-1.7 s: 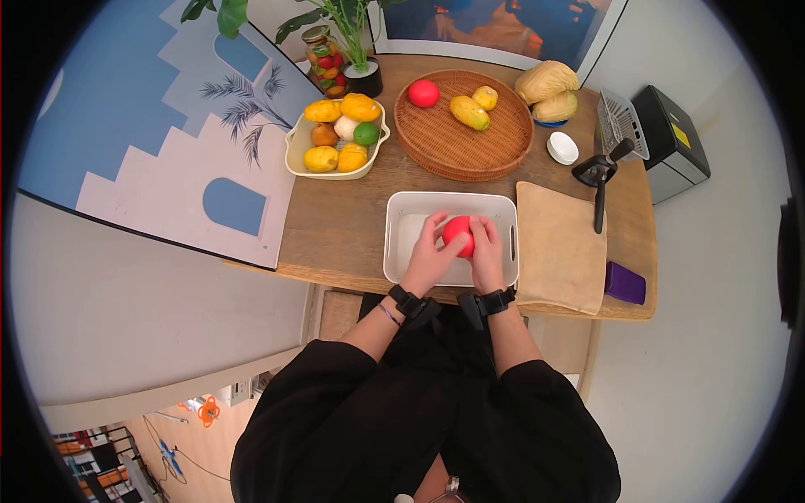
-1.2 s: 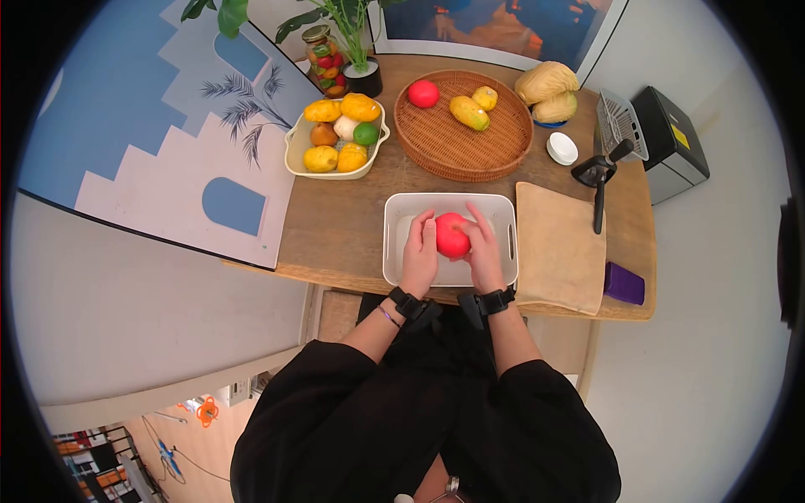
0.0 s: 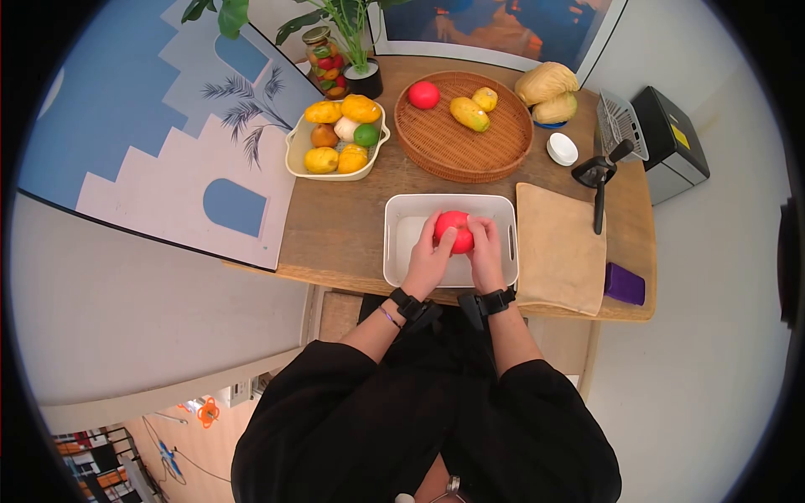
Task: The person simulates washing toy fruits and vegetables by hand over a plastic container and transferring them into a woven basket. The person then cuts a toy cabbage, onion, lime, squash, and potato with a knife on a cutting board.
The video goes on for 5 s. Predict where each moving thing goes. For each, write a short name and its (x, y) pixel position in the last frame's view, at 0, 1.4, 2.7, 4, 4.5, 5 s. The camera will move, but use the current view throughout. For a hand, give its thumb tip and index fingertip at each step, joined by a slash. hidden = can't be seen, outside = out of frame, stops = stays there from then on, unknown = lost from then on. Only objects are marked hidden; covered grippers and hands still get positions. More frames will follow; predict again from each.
red toy tomato: (454, 233) (443, 232) (461, 189) (424, 109) stops
yellow toy potato: (360, 108) (360, 108) (360, 108) (360, 108) (360, 107) (452, 211)
left hand: (453, 230)/(444, 213) (444, 223)/(431, 214) (424, 221)/(427, 216) (354, 135)/(343, 119) (357, 120)/(368, 99) (461, 232)/(449, 187)
right hand: (471, 220)/(471, 217) (465, 224)/(459, 221) (468, 192)/(471, 184) (444, 259)/(441, 254) (442, 260)/(443, 259) (445, 254)/(445, 250)

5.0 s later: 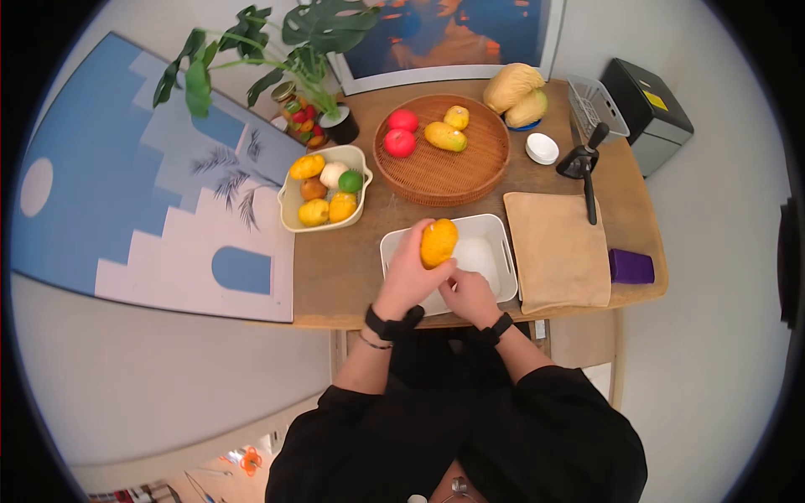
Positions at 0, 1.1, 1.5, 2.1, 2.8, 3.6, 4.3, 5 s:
yellow toy potato: (438, 243) (444, 260) (433, 271) (436, 263) (439, 262) (440, 274) (443, 263) (449, 263)
left hand: (450, 260)/(431, 220) (444, 252)/(439, 244) (414, 252)/(418, 247) (415, 249)/(418, 244) (417, 252)/(420, 244) (429, 256)/(425, 248) (420, 255)/(423, 251) (458, 273)/(443, 244)
right hand: (443, 281)/(443, 277) (464, 244)/(449, 255) (432, 273)/(434, 245) (438, 266)/(442, 245) (446, 256)/(442, 244) (459, 256)/(442, 265) (451, 255)/(445, 260) (444, 262)/(451, 243)

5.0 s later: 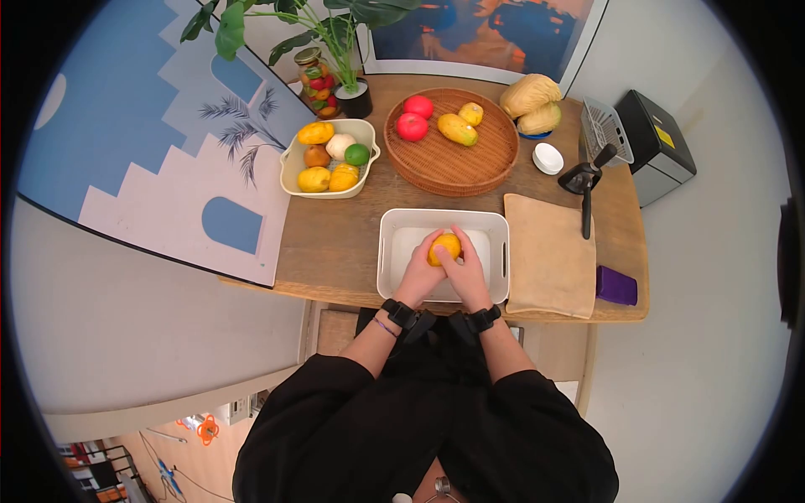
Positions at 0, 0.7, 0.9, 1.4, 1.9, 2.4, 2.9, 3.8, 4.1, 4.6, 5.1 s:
yellow toy potato: (444, 249) (448, 253) (447, 252) (446, 250) (443, 248) (446, 252) (442, 250) (470, 159) (497, 140) stops
left hand: (452, 260)/(440, 230) (449, 237)/(445, 237) (448, 239)/(443, 239) (449, 239)/(443, 239) (448, 240)/(435, 236) (434, 241)/(438, 230) (451, 247)/(449, 235) (411, 229)/(417, 226) (415, 231)/(418, 227) (344, 185)/(338, 181) (356, 176)/(340, 167)
right hand: (441, 246)/(449, 230) (483, 277)/(479, 263) (548, 384)/(542, 382) outside (603, 315)/(598, 316) (441, 238)/(448, 227) (463, 243)/(455, 236) (487, 156)/(466, 154) (473, 175)/(470, 167) (442, 264)/(440, 257) (438, 269)/(436, 264)

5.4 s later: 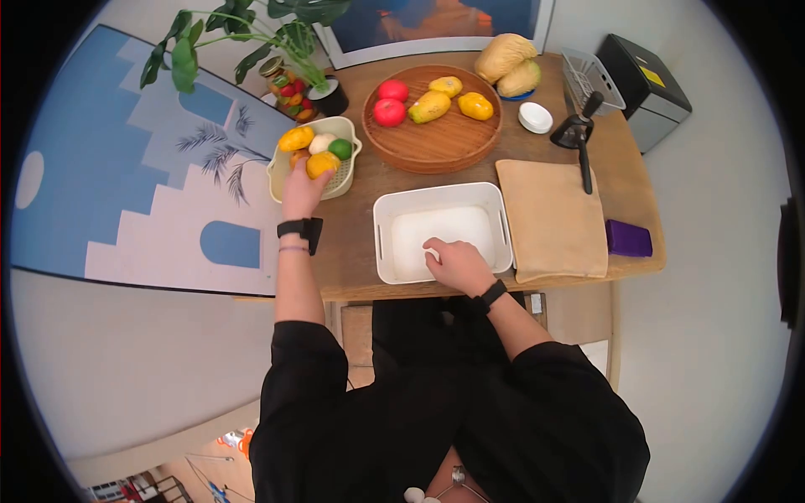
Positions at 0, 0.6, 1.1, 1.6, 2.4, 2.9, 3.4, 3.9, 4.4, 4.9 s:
yellow toy potato: (322, 165) (443, 227) (431, 226) (431, 240) (447, 233) (430, 228) (431, 243) (429, 227) (413, 226) (439, 236)
left hand: (332, 171)/(310, 159) (444, 235)/(429, 216) (432, 217)/(418, 208) (407, 218)/(417, 214) (449, 235)/(436, 211) (409, 217)/(414, 214) (409, 218)/(415, 212) (432, 218)/(416, 214) (422, 217)/(403, 211) (421, 216)/(421, 216)
right hand: (430, 256)/(429, 250) (464, 207)/(458, 199) (442, 211)/(439, 216) (434, 218)/(429, 218) (450, 209)/(444, 208) (458, 214)/(450, 215) (423, 239)/(419, 219) (452, 211)/(451, 207) (429, 227)/(434, 234) (450, 213)/(441, 213)

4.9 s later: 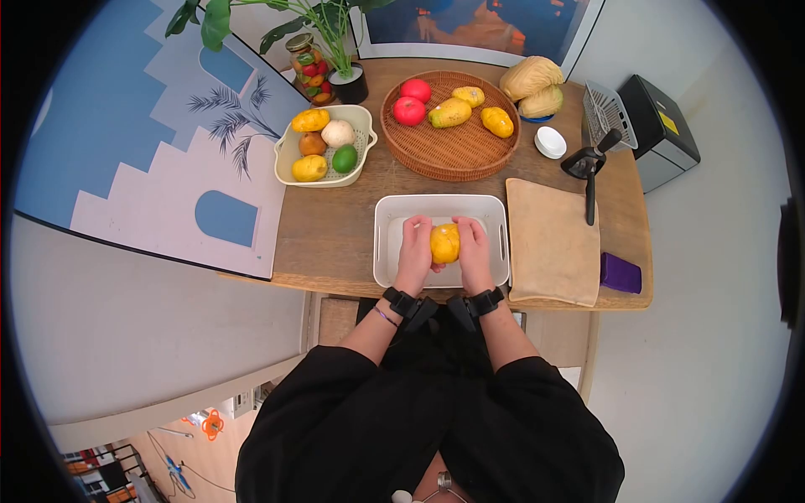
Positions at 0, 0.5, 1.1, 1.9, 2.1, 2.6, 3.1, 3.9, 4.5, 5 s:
yellow toy potato: (444, 244) (450, 242) (428, 248) (449, 238) (439, 240) (441, 241) (448, 210) (482, 142) stops
left hand: (431, 221)/(429, 221) (461, 244)/(447, 222) (426, 223)/(409, 216) (450, 231)/(445, 222) (421, 221)/(426, 215) (446, 231)/(437, 216) (402, 219)/(411, 213) (420, 224)/(418, 216) (337, 171)/(333, 164) (321, 127)/(307, 103)
right hand: (458, 223)/(449, 221) (481, 222)/(464, 222) (443, 229)/(438, 234) (472, 219)/(460, 215) (459, 220)/(451, 218) (468, 218)/(443, 227) (454, 205)/(448, 197) (478, 139)/(484, 127) (435, 267)/(432, 257) (433, 263)/(432, 260)

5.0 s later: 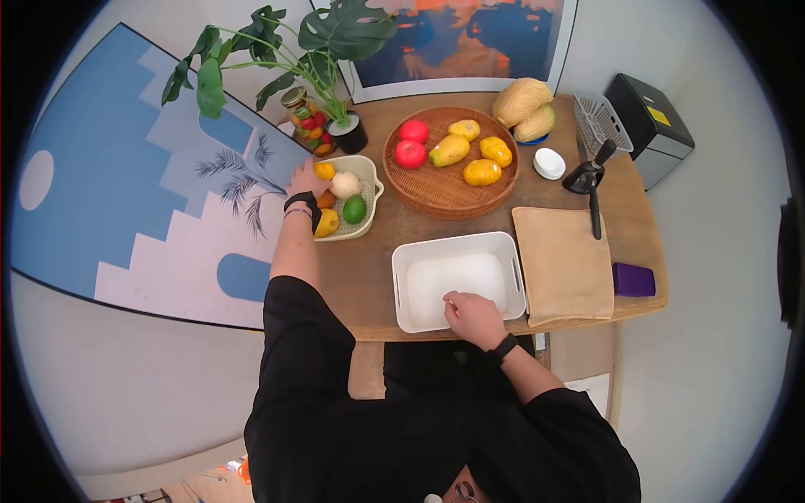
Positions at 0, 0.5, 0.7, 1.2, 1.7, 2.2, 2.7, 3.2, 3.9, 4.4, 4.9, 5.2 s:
yellow toy potato: (318, 171) (326, 165) (374, 183) (463, 282) (464, 280) (459, 283) (459, 284) (459, 280) (465, 280) (447, 281) (460, 275) (454, 272)
left hand: (327, 181)/(310, 157) (334, 181)/(317, 159) (377, 198)/(358, 166) (464, 300)/(452, 265) (453, 287)/(452, 274) (450, 286)/(448, 284) (429, 287)/(427, 284) (321, 363)/(302, 330) (446, 266)/(457, 266) (442, 265)/(445, 264) (456, 268)/(454, 261) (452, 266)/(445, 260)
right hand: (451, 304)/(450, 301) (447, 310)/(448, 307) (448, 309)/(447, 306) (456, 295)/(463, 259) (452, 293)/(466, 260) (451, 298)/(461, 264) (451, 301)/(464, 266) (451, 292)/(466, 260) (459, 278)/(472, 267) (461, 260)/(453, 265) (474, 254)/(468, 251) (472, 262)/(472, 258)

